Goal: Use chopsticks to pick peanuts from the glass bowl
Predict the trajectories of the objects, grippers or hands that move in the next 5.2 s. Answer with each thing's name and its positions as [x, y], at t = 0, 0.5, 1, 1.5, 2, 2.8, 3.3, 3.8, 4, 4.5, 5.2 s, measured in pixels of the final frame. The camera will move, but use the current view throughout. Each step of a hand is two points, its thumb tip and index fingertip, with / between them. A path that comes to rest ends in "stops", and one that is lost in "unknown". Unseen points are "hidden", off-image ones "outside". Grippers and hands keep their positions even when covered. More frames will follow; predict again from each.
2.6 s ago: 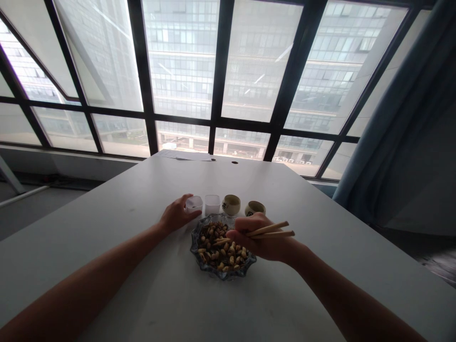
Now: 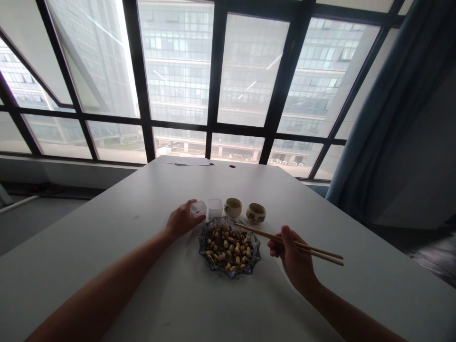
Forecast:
pair of wooden chopsticks: [285, 241] [285, 249] [278, 256] [279, 239] [274, 245] [299, 253] [300, 260] [299, 226] [298, 227] [300, 225] [278, 217]
left hand: [203, 216]/[196, 201] [203, 216]/[197, 202] [203, 216]/[197, 201] [204, 217]/[197, 201] [203, 217]/[197, 201] [204, 217]/[197, 201] [204, 217]/[197, 201] [202, 216]/[199, 201] [200, 214]/[194, 199] [212, 210]/[211, 192] [214, 213]/[222, 189]
right hand: [284, 228]/[277, 239] [278, 236]/[274, 247] [260, 243]/[263, 252] [275, 226]/[271, 238] [269, 231]/[269, 242] [276, 243]/[280, 249] [276, 250]/[278, 255] [294, 212]/[287, 222] [292, 212]/[287, 223] [294, 210]/[288, 221] [263, 207]/[264, 216]

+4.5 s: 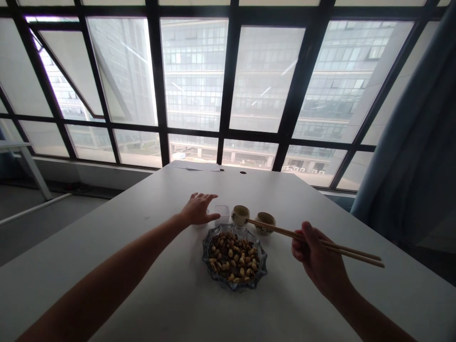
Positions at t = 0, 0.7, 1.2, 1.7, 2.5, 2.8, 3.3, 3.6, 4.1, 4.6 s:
pair of wooden chopsticks: [310, 240] [286, 229] [267, 222] [271, 236] [268, 238] [274, 241] [279, 233] [266, 251] [276, 235] [283, 220]
left hand: [219, 217]/[219, 199] [221, 220]/[229, 196] [225, 220]/[226, 198] [224, 215]/[221, 199] [207, 221]/[201, 207] stops
right hand: [303, 223]/[297, 235] [269, 217]/[270, 227] [254, 213]/[254, 224] [256, 226]/[264, 247] [248, 235]/[260, 245] [257, 230]/[266, 247] [258, 227]/[268, 241] [247, 249]/[259, 263] [257, 229]/[267, 244] [275, 207]/[277, 220]

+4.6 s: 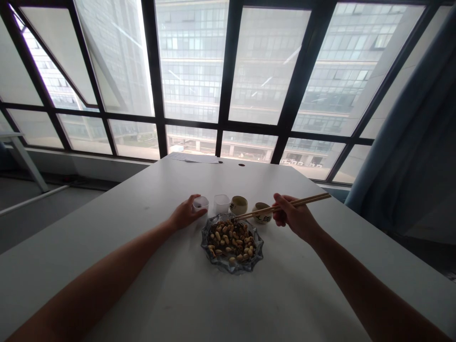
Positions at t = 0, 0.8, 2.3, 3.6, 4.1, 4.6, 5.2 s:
pair of wooden chopsticks: [281, 207] [287, 258] [306, 196] [267, 203] [270, 204] [259, 217] [262, 213]
small dark nut piece: hidden hidden [256, 199] [214, 197] hidden hidden hidden
right hand: [273, 195]/[274, 208] [253, 242]/[263, 250] [308, 181]/[304, 196] [254, 190]/[255, 204] [255, 192]/[256, 211] [240, 216]/[252, 231] [242, 211]/[251, 223]

